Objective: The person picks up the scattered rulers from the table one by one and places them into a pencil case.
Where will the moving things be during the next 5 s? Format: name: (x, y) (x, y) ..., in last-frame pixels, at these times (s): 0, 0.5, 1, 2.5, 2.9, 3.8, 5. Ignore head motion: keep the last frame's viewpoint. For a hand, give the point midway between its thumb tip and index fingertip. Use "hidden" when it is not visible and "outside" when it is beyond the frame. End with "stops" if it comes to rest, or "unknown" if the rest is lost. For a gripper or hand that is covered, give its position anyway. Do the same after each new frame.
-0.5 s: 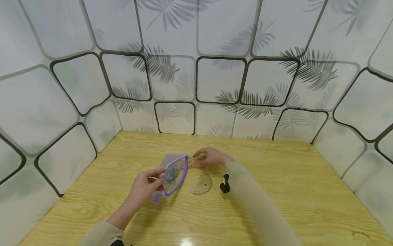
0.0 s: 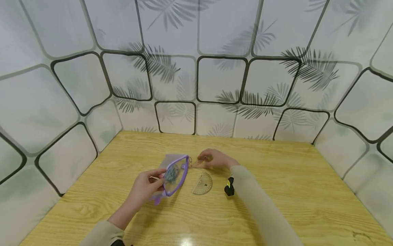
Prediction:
clear pink triangle ruler: (200, 164) (202, 164) (204, 164) (207, 166) (209, 166) (209, 165) (204, 170)
right hand: (201, 162) (204, 163) (205, 164) (208, 163) (209, 163) (213, 163) (208, 170)

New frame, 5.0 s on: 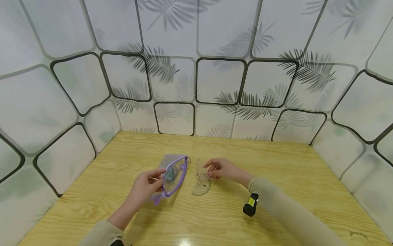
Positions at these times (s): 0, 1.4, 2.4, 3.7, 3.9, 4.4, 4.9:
clear pink triangle ruler: (203, 171) (192, 174) (177, 174) (172, 174) (172, 174) hidden hidden
right hand: (206, 170) (191, 174) (181, 173) (176, 172) (177, 172) (178, 172) (181, 171)

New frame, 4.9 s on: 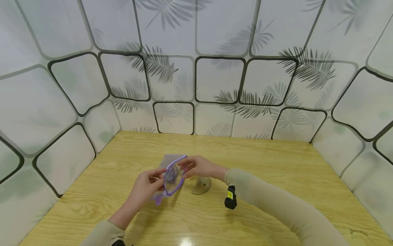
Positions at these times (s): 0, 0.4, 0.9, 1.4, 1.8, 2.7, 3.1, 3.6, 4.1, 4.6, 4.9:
right hand: (181, 170) (183, 170) (190, 174) (194, 177) (198, 179) (202, 182) (203, 183) (205, 184) (206, 183) (209, 181) (211, 180)

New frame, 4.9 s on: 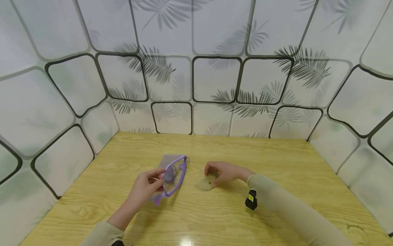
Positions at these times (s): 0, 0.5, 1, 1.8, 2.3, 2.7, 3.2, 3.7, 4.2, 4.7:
clear semicircular protractor: (207, 181) (207, 181) (207, 182) (210, 181) (210, 180) (206, 178) (202, 175) (198, 174) (195, 173) (189, 172)
right hand: (209, 179) (208, 179) (208, 178) (214, 177) (215, 175) (212, 175) (208, 173) (205, 171) (201, 171) (196, 170)

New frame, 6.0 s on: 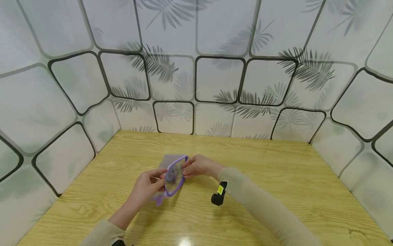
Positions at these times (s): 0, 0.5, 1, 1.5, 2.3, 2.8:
right hand: (182, 170) (179, 170) (180, 170) (181, 169) (188, 171) (195, 166)

